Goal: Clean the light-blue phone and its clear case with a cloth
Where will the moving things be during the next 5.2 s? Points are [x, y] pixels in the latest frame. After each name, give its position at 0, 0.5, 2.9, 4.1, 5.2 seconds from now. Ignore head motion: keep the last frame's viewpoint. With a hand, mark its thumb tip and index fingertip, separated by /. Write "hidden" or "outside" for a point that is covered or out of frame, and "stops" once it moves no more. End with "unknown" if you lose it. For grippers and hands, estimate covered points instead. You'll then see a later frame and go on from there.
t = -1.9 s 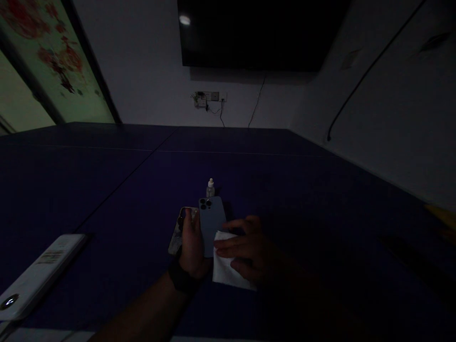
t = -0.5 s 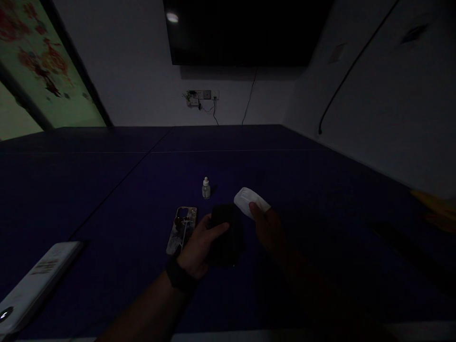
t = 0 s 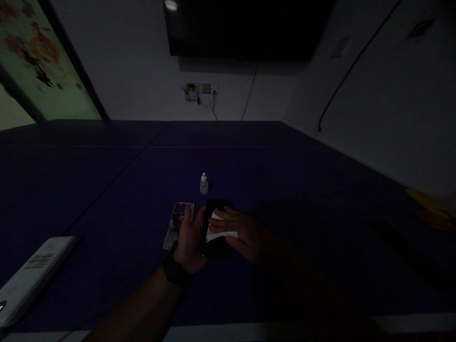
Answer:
light-blue phone: [217, 229] [226, 236] [224, 229] [223, 229] [247, 206]
clear phone case with patterned insert: [177, 225] [177, 225] [177, 225] [180, 212] [201, 209]
white cleaning cloth: [221, 226] [229, 209] [245, 208] [228, 192] [228, 192]
left hand: [194, 203]/[216, 201] [201, 204]/[227, 205] [220, 218]/[219, 208] [199, 221]/[193, 218] [192, 199]/[208, 191]
right hand: [224, 239]/[205, 232] [227, 213]/[216, 201] [240, 199]/[237, 207] [211, 214]/[223, 202] [251, 193]/[236, 193]

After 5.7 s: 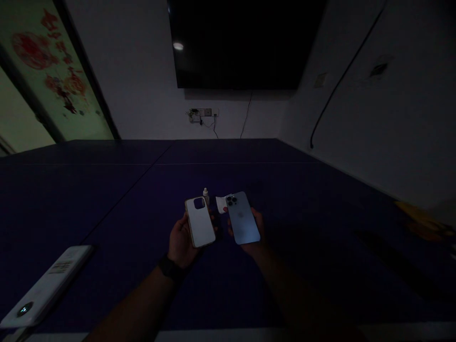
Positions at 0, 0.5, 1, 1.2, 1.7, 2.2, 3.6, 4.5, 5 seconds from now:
light-blue phone: [242, 219] [215, 220] [211, 220] [208, 222] [219, 226] [216, 230] [219, 217] [214, 236] [214, 228]
clear phone case with patterned insert: [200, 221] [201, 212] [206, 221] [204, 223] [219, 219] [215, 222] [218, 213] [213, 234] [214, 226]
left hand: [190, 212]/[203, 205] [202, 220]/[202, 206] [202, 220]/[206, 210] [202, 218]/[202, 212] [213, 228]/[214, 214] [210, 227]/[213, 217] [211, 224]/[208, 214] [212, 236]/[219, 230] [211, 231]/[213, 228]
right hand: [248, 205]/[229, 205] [210, 229]/[219, 207] [205, 231]/[211, 209] [203, 234]/[207, 211] [226, 215]/[215, 214] [224, 220]/[216, 212] [245, 206]/[237, 205] [213, 235]/[217, 233] [218, 228]/[218, 217]

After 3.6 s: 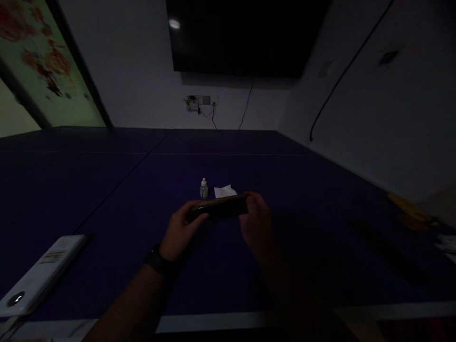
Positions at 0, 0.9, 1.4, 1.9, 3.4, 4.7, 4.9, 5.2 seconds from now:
light-blue phone: [218, 207] [213, 226] [213, 218] [217, 218] [214, 233] [213, 237] stops
clear phone case with patterned insert: [217, 203] [213, 224] [213, 216] [217, 216] [214, 233] [213, 237] stops
left hand: [210, 214]/[208, 204] [212, 227]/[219, 221] [211, 221]/[213, 218] [216, 225]/[213, 210] [208, 203]/[219, 197] [179, 201]/[182, 193] stops
right hand: [245, 197]/[237, 195] [213, 225]/[217, 223] [218, 219]/[218, 208] unknown

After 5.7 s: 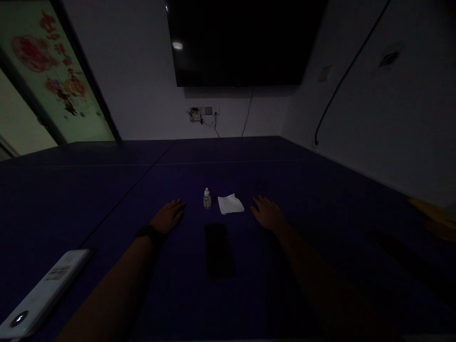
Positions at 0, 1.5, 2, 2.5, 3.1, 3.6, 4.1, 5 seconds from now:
light-blue phone: [219, 250] [219, 250] [219, 250] [219, 250] [219, 250] [216, 251] [212, 232] [208, 233]
clear phone case with patterned insert: [219, 250] [219, 250] [219, 250] [219, 250] [219, 250] [216, 251] [212, 232] [208, 233]
left hand: [183, 212]/[185, 204] [202, 234]/[207, 220] [176, 211]/[174, 202] [204, 245]/[210, 221] [206, 246]/[212, 227] [204, 257]/[208, 225] [196, 212]/[210, 211] [198, 215]/[213, 219]
right hand: [251, 207]/[253, 199] [230, 231]/[227, 223] [258, 207]/[261, 200] [234, 225]/[229, 218] [223, 239]/[218, 226] [233, 291]/[215, 221] [220, 270]/[221, 203] [220, 228]/[212, 227]

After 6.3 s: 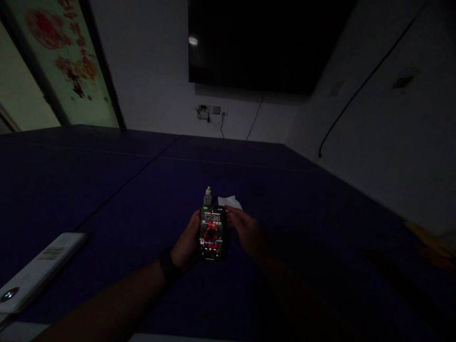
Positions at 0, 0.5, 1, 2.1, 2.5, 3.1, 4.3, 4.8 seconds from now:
light-blue phone: [212, 233] [220, 227] [213, 235] [213, 248] [214, 248] [214, 245] [210, 247] [217, 248]
clear phone case with patterned insert: [212, 233] [220, 225] [214, 227] [213, 246] [214, 246] [213, 244] [210, 242] [214, 240]
left hand: [200, 213]/[211, 210] [206, 220]/[216, 214] [207, 222]/[212, 227] [209, 249]/[204, 257] [211, 250]/[205, 258] [213, 248]/[203, 258] [211, 225]/[203, 239] [217, 227]/[212, 240]
right hand: [229, 213]/[222, 208] [231, 212]/[219, 210] [222, 226]/[211, 224] [215, 250]/[209, 254] [220, 250]/[211, 256] [221, 247]/[217, 258] [204, 245]/[210, 229] [209, 240]/[212, 235]

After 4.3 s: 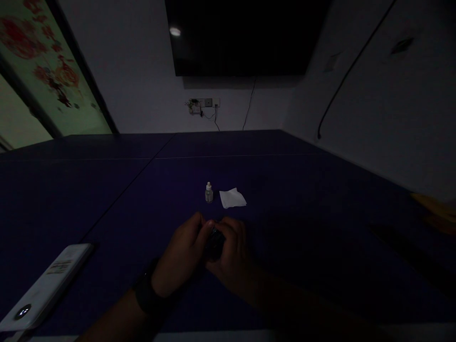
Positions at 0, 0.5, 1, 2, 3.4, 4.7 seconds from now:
light-blue phone: [215, 244] [222, 244] [224, 250] [241, 229] [238, 236] [240, 237]
clear phone case with patterned insert: [214, 239] [219, 236] [219, 228] [202, 219] [205, 237] [202, 239]
left hand: [213, 222]/[207, 236] [220, 223]/[217, 236] [220, 210]/[215, 224] [194, 197]/[202, 203] [220, 222]/[202, 215] [212, 200]/[209, 190]
right hand: [209, 242]/[213, 226] [213, 237]/[216, 231] [213, 247]/[226, 234] [246, 200]/[233, 201] [236, 212]/[237, 212] [234, 190]/[230, 187]

